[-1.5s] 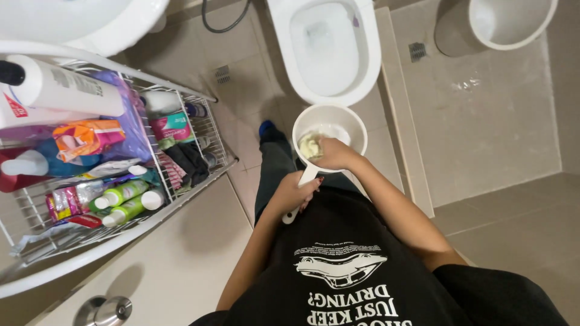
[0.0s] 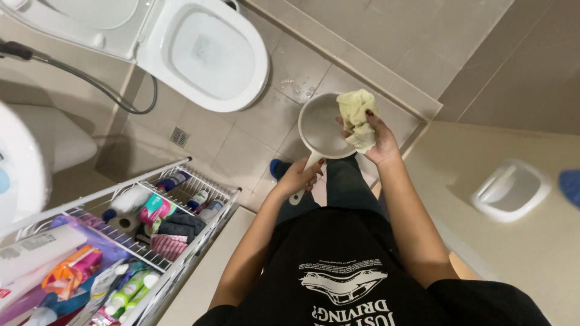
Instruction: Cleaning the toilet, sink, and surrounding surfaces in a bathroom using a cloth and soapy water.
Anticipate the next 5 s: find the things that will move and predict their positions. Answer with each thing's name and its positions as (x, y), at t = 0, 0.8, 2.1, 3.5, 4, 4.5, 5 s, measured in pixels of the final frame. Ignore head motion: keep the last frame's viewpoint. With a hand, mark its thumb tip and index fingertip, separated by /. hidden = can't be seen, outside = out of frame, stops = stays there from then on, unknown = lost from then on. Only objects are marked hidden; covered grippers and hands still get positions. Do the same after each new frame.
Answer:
white plastic water dipper: (329, 128) (360, 60) (381, 31) (346, 60) (327, 56) (316, 59) (318, 70)
pale yellow cloth: (357, 118) (382, 61) (414, 33) (394, 78) (411, 81) (346, 37) (379, 65)
left hand: (318, 164)/(318, 171) (358, 97)/(358, 107) (375, 66)/(370, 77) (347, 84)/(347, 90) (334, 79)/(338, 85) (333, 78)/(335, 83) (332, 86)/(334, 91)
right hand: (372, 112)/(355, 101) (390, 53)/(378, 51) (417, 24)/(411, 23) (383, 80)/(395, 72) (390, 76)/(401, 67) (343, 40)/(349, 30) (381, 71)/(380, 63)

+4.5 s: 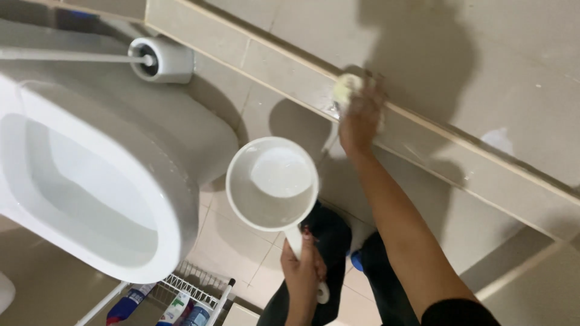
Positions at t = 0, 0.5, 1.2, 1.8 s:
white plastic water dipper: (273, 185) (287, 185) outside outside
pale yellow cloth: (351, 93) (426, 139) outside (319, 324)
left hand: (306, 233)/(314, 240) (313, 229)/(318, 234) outside outside
right hand: (344, 99)/(356, 78) (428, 152)/(428, 133) outside outside/(319, 281)

